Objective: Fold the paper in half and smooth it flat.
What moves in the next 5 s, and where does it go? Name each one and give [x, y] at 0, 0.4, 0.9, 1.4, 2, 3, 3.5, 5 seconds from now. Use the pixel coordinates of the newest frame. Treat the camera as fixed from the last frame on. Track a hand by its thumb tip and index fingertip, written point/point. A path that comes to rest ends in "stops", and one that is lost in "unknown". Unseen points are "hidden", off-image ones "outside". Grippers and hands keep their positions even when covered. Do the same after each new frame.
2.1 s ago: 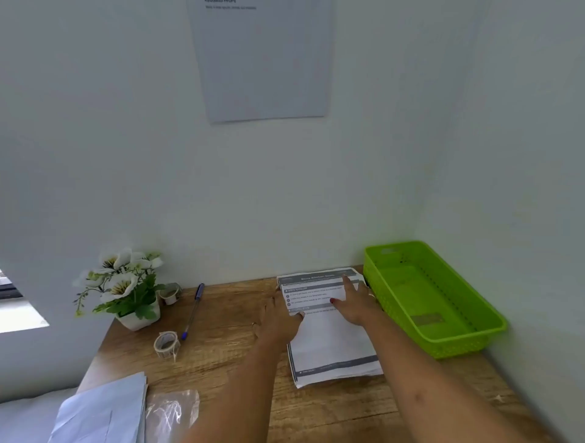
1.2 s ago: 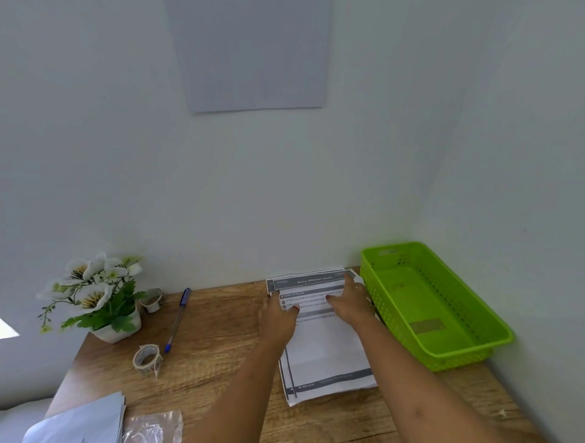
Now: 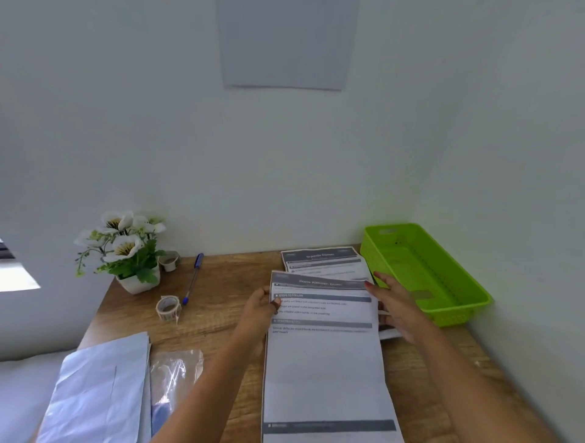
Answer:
printed paper sheet: [325, 356] [335, 394] [341, 412] [355, 436] outside outside outside outside
left hand: [279, 302]/[281, 296] [285, 342]/[272, 319] [286, 348]/[282, 333] [293, 370]/[292, 352] [308, 387]/[316, 381] [284, 383]/[291, 377] [285, 412]/[295, 413] [285, 419]/[287, 381]
right hand: [362, 286]/[369, 272] [353, 331]/[357, 303] [359, 348]/[360, 313] [385, 354]/[389, 327] [341, 390]/[336, 359] [407, 377]/[400, 371] [336, 410]/[320, 375] [365, 406]/[367, 368]

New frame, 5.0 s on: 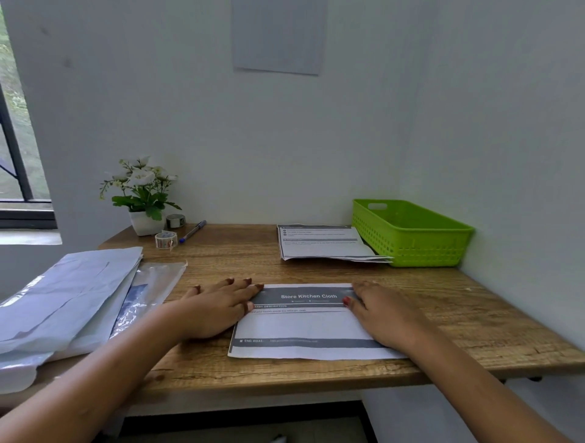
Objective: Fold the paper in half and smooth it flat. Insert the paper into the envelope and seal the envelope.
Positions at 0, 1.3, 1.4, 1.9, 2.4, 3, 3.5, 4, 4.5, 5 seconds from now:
printed paper sheet: [306, 322] [293, 312] [354, 306] [303, 312] [306, 315] [365, 295] [379, 289] stops
white envelope: [64, 297] [64, 297] [64, 297] [64, 297] [64, 297] [64, 297] [64, 297] [41, 304] [63, 276] [190, 234]
left hand: [254, 300]/[263, 281] [271, 308]/[284, 290] [272, 309]/[283, 291] [268, 309]/[277, 289] [263, 311]/[267, 288] [324, 303]/[316, 275] [116, 270]/[106, 237] [39, 292]/[35, 263] [45, 265]/[58, 237] [196, 292]/[194, 222]
right hand: [339, 296]/[345, 276] [299, 300]/[289, 273] [281, 308]/[271, 279] [313, 312]/[309, 287] [342, 312]/[341, 287] [347, 302]/[352, 283] [120, 294]/[124, 284] [81, 306]/[88, 323] [93, 284]/[110, 261] [202, 291]/[216, 229]

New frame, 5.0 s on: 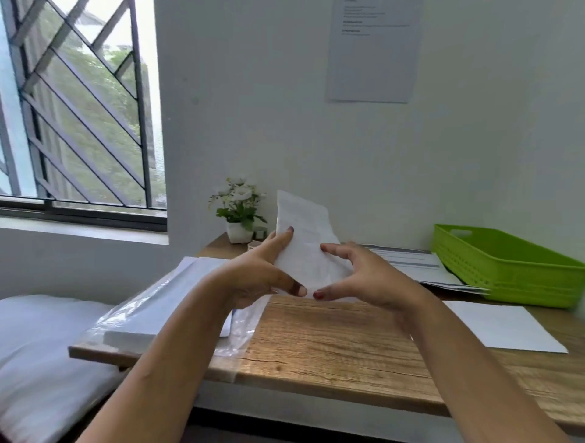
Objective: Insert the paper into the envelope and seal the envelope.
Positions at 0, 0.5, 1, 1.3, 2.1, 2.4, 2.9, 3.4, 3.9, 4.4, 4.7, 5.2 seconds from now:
printed paper sheet: [494, 326] [494, 326] [494, 326] [494, 326] [494, 326] [494, 326] [454, 324] [471, 323] [446, 312] [423, 320] [409, 302] [383, 276]
white envelope: [306, 247] [355, 270] [363, 274] [359, 280] [358, 276] [362, 274] [358, 274] [352, 268] [339, 263] [341, 261] [336, 257] [343, 253]
left hand: [304, 297]/[296, 236] [357, 246]/[329, 223] [397, 327]/[393, 273] [399, 312]/[380, 296] [382, 304]/[381, 294] [366, 294]/[371, 294] [372, 296]/[368, 286] [364, 295]/[358, 277] [365, 292]/[364, 266] [360, 285]/[371, 263] [350, 279]/[360, 257] [359, 280]/[367, 258]
right hand: [311, 297]/[317, 244] [342, 286]/[338, 261] [390, 278]/[376, 288] [415, 307]/[418, 280] [391, 313]/[380, 307] [410, 317]/[392, 302] [422, 336]/[418, 307] [432, 295]/[425, 282] [398, 294]/[388, 293] [382, 274]/[399, 269] [397, 296]/[402, 276] [372, 275]/[389, 261]

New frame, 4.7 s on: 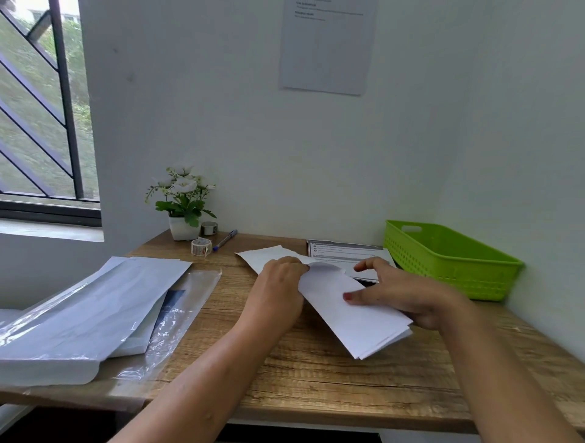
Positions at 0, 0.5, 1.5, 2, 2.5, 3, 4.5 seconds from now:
printed paper sheet: [346, 309] [326, 274] [313, 260] [305, 266] hidden hidden hidden
white envelope: [279, 258] [288, 251] [287, 250] [292, 255] [291, 260] [290, 266] [292, 258]
left hand: [296, 280]/[309, 256] [305, 281]/[316, 257] [308, 282]/[317, 261] [294, 282]/[315, 265] [293, 277]/[295, 282] [287, 292]/[289, 288] [308, 286]/[312, 274]
right hand: [341, 299]/[349, 276] [320, 275]/[339, 260] [301, 280]/[309, 257] [304, 273]/[309, 264] [298, 299]/[304, 296] [302, 300]/[299, 295] [309, 285]/[306, 277]

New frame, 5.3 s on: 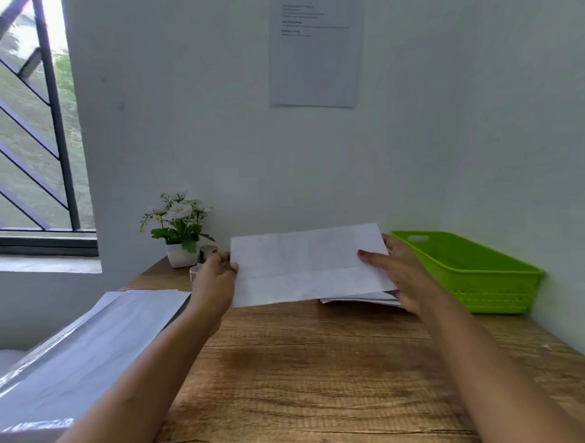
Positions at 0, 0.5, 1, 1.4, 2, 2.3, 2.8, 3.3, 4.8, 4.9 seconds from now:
white envelope: [309, 265] [317, 327] [312, 326] [312, 326] [312, 326] [312, 326] [312, 326] [312, 326] [328, 328] [323, 327]
roll of stamps: [196, 272] [196, 272] [203, 272] [207, 272] [213, 270] [272, 263] [317, 282] [283, 278] [207, 277] [207, 277]
small teal stamp: hidden hidden hidden hidden hidden hidden [327, 277] [333, 274] [374, 299] [377, 304]
left hand: [235, 267]/[238, 261] [248, 314]/[253, 302] [208, 280]/[210, 264] [206, 279]/[202, 264] [209, 277]/[206, 273] [271, 272]/[267, 267] [315, 290]/[311, 287] [286, 277]/[281, 272] [351, 318]/[351, 297] [348, 322]/[353, 304]
right hand: [357, 259]/[360, 243] [364, 325]/[386, 315] [316, 306]/[312, 267] [317, 300]/[308, 269] [315, 308]/[307, 286] [316, 296]/[310, 275] [331, 270]/[328, 271] [338, 270]/[337, 266] [380, 286]/[367, 291] [383, 290]/[369, 293]

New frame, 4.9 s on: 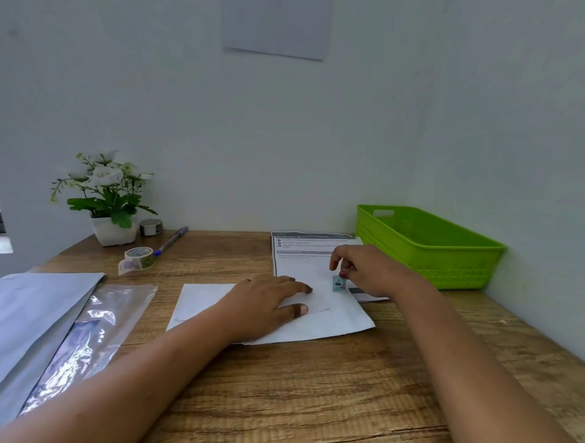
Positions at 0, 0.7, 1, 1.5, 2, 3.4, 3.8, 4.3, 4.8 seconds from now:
left hand: [307, 305]/[313, 285] [310, 279]/[319, 272] [307, 282]/[330, 280] [306, 283]/[330, 279] [320, 283]/[328, 279] [321, 284]/[330, 276] [321, 284]/[327, 276] [320, 283]/[324, 276] [311, 286]/[307, 278]
right hand: [346, 268]/[332, 272] [333, 276]/[323, 279] [337, 279]/[325, 283] [338, 279]/[323, 282] [335, 282]/[324, 283] [330, 294]/[337, 279] [330, 282]/[338, 278] [321, 288]/[337, 280] [328, 273]/[338, 273]

